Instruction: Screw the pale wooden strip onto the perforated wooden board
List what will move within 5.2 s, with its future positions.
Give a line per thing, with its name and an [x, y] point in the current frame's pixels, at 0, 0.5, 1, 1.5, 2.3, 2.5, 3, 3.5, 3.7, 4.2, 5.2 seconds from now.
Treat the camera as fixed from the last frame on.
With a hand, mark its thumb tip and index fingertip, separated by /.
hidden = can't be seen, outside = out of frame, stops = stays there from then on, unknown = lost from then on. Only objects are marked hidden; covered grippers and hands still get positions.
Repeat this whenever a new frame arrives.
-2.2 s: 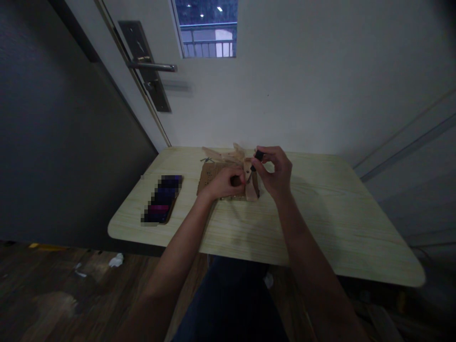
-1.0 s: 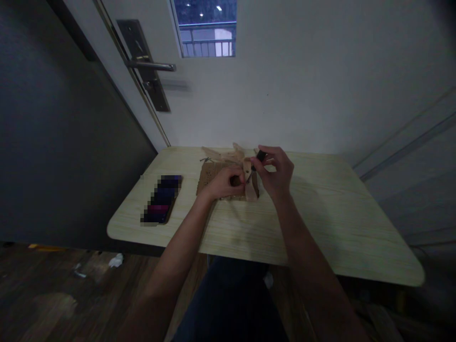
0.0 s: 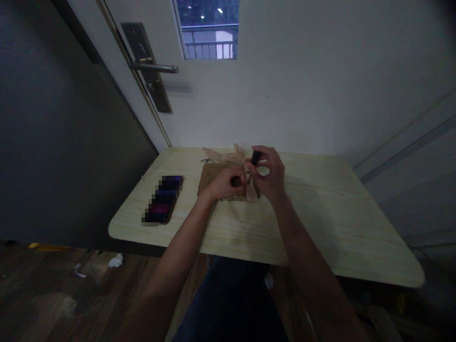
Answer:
left hand: [244, 188]/[242, 187] [244, 188]/[242, 187] [244, 187]/[243, 186] [244, 185]/[243, 185] [243, 185]/[244, 185] [243, 185]/[244, 185] [243, 184]/[242, 184] [240, 175]/[240, 175] [243, 176]/[240, 175] [242, 182]/[245, 168] [245, 184]/[247, 171]
right hand: [247, 165]/[252, 149] [250, 161]/[256, 147] [259, 159]/[256, 148] [252, 161]/[258, 149] [255, 162]/[254, 144] [253, 162]/[256, 145] [261, 163]/[255, 143] [257, 163]/[253, 145] [254, 163]/[252, 146] [258, 163]/[255, 142] [251, 164]/[251, 149]

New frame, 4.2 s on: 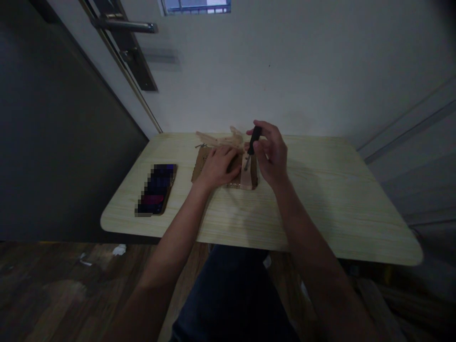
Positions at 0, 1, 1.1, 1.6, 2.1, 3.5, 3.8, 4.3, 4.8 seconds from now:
right hand: [256, 145]/[254, 121] [249, 146]/[249, 130] [249, 147]/[247, 130] [247, 151]/[246, 131] [255, 146]/[245, 128] [246, 151]/[247, 132] [254, 147]/[247, 130] [249, 148]/[249, 132] [247, 148]/[248, 132]

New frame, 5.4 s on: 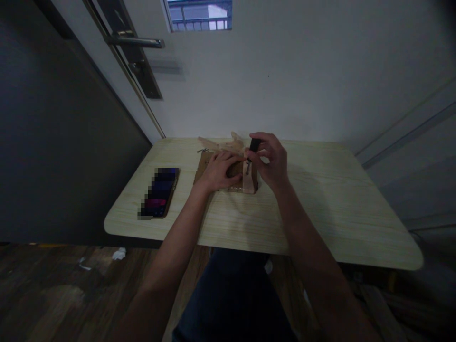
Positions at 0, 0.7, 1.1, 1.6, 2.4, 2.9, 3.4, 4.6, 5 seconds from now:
right hand: [248, 154]/[250, 137] [248, 154]/[250, 139] [249, 152]/[252, 139] [247, 153]/[247, 141] [252, 151]/[248, 136] [256, 150]/[252, 136] [257, 150]/[252, 135] [250, 153]/[249, 142] [246, 155]/[248, 143]

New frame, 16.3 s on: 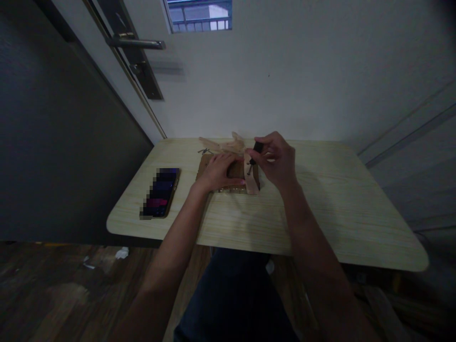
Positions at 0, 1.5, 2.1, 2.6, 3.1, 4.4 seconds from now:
right hand: [246, 154]/[255, 145] [247, 153]/[259, 142] [257, 149]/[245, 138] [247, 153]/[251, 143] [246, 153]/[256, 144] [247, 152]/[248, 142]

